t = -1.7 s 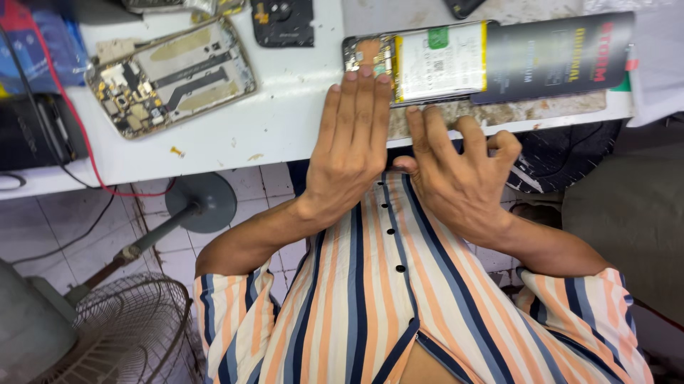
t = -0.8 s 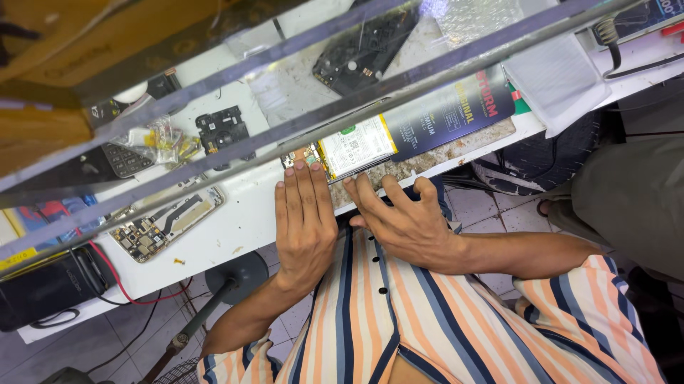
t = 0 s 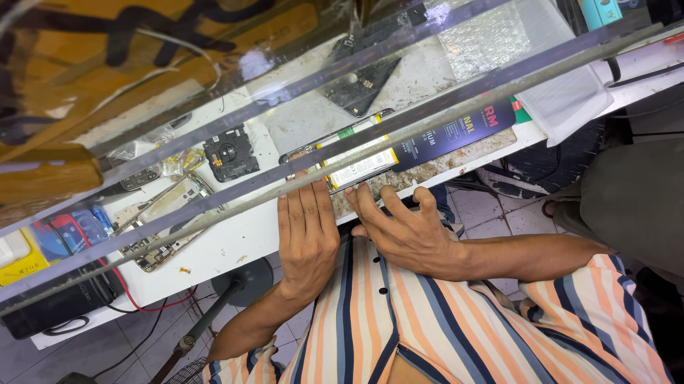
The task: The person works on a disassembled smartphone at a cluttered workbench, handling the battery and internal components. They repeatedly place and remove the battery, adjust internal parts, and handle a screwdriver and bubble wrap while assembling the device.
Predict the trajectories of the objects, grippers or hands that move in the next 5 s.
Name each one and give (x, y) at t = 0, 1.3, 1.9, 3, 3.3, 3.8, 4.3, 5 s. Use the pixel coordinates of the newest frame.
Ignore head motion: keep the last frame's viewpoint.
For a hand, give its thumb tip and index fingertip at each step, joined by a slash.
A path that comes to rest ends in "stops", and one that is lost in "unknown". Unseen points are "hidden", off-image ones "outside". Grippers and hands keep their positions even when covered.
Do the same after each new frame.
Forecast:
left hand: (319, 206)/(315, 176) (323, 193)/(322, 170) (324, 194)/(321, 171) (320, 201)/(317, 175) (341, 218)/(316, 179) (371, 199)/(338, 132) (382, 172)/(370, 101) (371, 172)/(354, 112)
right hand: (356, 228)/(352, 190) (363, 222)/(359, 184) (362, 223)/(357, 184) (390, 218)/(387, 196) (456, 147)/(474, 109) (460, 148)/(458, 78) (472, 153)/(458, 84) (466, 147)/(465, 81)

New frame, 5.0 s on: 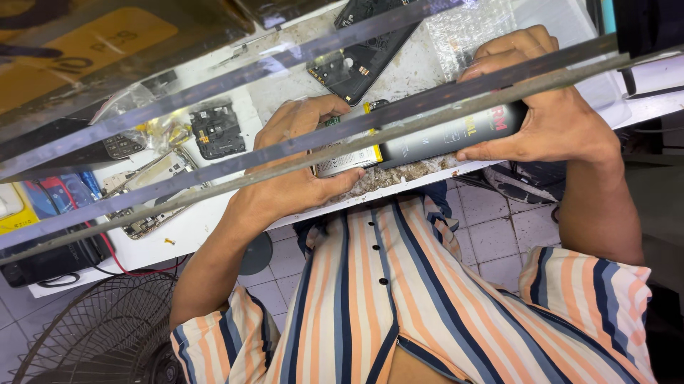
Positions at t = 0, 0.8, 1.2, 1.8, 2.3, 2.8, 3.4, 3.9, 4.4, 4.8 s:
replacement screen with STORM ORIGINAL film: (449, 125) (444, 124) (457, 116) (448, 109) (453, 110) (452, 109) (461, 114) (468, 110) stops
left hand: (358, 173)/(343, 110) (358, 167)/(334, 102) (353, 168)/(334, 104) (357, 171)/(347, 120) (358, 171)/(352, 118) (362, 164)/(354, 115) (452, 151)/(454, 82) (446, 154)/(452, 66) (454, 166)/(512, 103) (423, 158)/(503, 107)
right hand: (462, 155)/(466, 84) (456, 158)/(460, 90) (475, 146)/(486, 83) (473, 146)/(487, 88) (473, 138)/(488, 97) (474, 133)/(491, 91) (533, 131)/(481, 85) (484, 149)/(495, 79) (488, 132)/(502, 81) (481, 135)/(509, 91)

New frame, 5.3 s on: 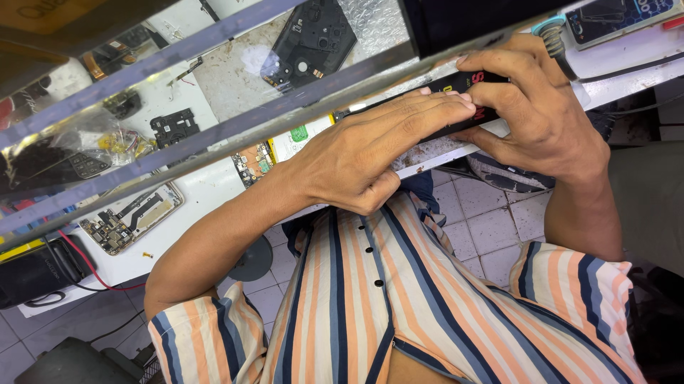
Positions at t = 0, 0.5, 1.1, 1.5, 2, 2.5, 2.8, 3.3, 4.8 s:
opened black smartphone body: (290, 146) (290, 146) (310, 149) (313, 146) (317, 148) (322, 145) (316, 148) (318, 148) (300, 161)
white battery with yellow edges: (302, 143) (309, 145) (316, 147) (321, 144) (321, 147) (327, 144) (318, 147) (320, 148) (248, 120)
replacement screen with STORM ORIGINAL film: (431, 110) (428, 116) (448, 101) (469, 95) stops
left hand: (380, 166)/(459, 109) (334, 159)/(397, 95) (256, 192)/(257, 166) (314, 217)/(276, 173) (310, 212)/(278, 173) (304, 215)/(268, 173) (263, 168)/(268, 151) (269, 159)/(267, 140) (277, 217)/(252, 183)
right hand: (451, 135)/(466, 94) (451, 133)/(469, 97) (469, 149)/(463, 87) (352, 182)/(341, 155) (325, 184)/(299, 147) (330, 183)/(302, 131) (326, 183)/(295, 138) (321, 185)/(292, 138) (255, 128)/(245, 124)

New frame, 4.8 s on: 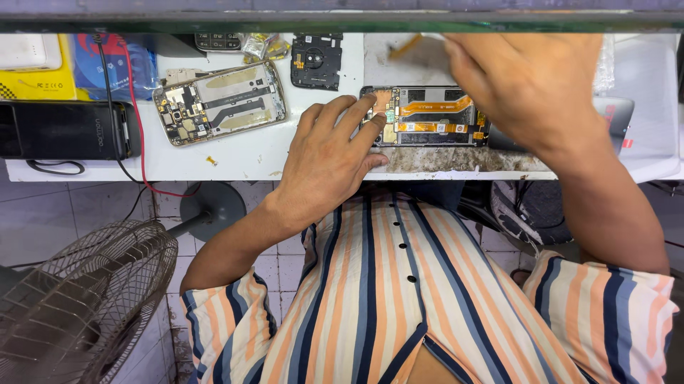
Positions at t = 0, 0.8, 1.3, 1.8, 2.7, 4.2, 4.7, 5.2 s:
white battery with yellow edges: (454, 38) (390, 54) (390, 54) (390, 54) (390, 54) (451, 112) (444, 114) (441, 116)
replacement screen with STORM ORIGINAL film: (572, 128) (572, 128) (572, 128) (574, 118) (576, 60) (590, 77) stops
bubble wrap sleeve: (601, 59) (601, 59) (601, 59) (601, 59) (541, 32) (533, 44) stops
left hand: (384, 164)/(379, 117) (386, 150)/(385, 115) (384, 145)/(386, 117) (389, 148)/(388, 115) (388, 150)/(387, 114) (400, 174)/(394, 124) stops
right hand: (455, 51)/(456, 40) (410, 130)/(410, 121) (412, 127)/(414, 121) (491, 149)/(498, 78) (524, 83)/(547, 46) (443, 87)/(439, 77) (437, 98)/(436, 84) (431, 160)/(441, 101)

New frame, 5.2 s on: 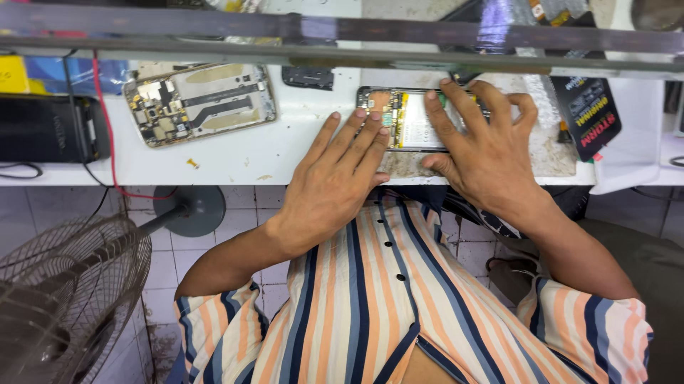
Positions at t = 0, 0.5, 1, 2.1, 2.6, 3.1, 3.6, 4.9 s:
opened black smartphone body: (422, 119) (422, 121) (423, 123) (417, 120) (410, 119) stops
replacement screen with STORM ORIGINAL film: (582, 91) (598, 81) (547, 138) (545, 120) stops
left hand: (388, 180)/(383, 132) (384, 182)/(383, 132) (416, 178)/(423, 137) (385, 177)/(378, 137) (384, 176)/(375, 137) (383, 176)/(375, 138) (382, 175)/(376, 138) (390, 186)/(377, 136)
right hand: (423, 166)/(435, 106) (557, 104)/(606, 60) (531, 180)/(533, 124) (420, 148)/(400, 132) (419, 148)/(392, 131) (413, 151)/(387, 132) (415, 142)/(395, 128) (412, 156)/(399, 129)

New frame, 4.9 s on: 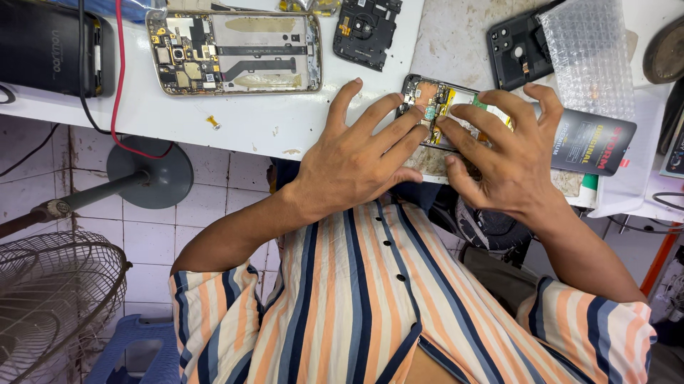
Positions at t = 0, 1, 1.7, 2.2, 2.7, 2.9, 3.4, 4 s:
left hand: (422, 182)/(421, 129) (414, 150)/(422, 128) (414, 151)/(425, 127) (415, 150)/(424, 131) (413, 151)/(423, 129) (413, 152)/(424, 128) (415, 151)/(424, 131) (420, 149)/(434, 120)
right hand: (449, 155)/(442, 125) (437, 159)/(445, 123) (451, 133)/(457, 99) (447, 130)/(453, 94) (452, 135)/(458, 99) (450, 134)/(455, 99) (452, 132)/(454, 94) (452, 176)/(464, 149)

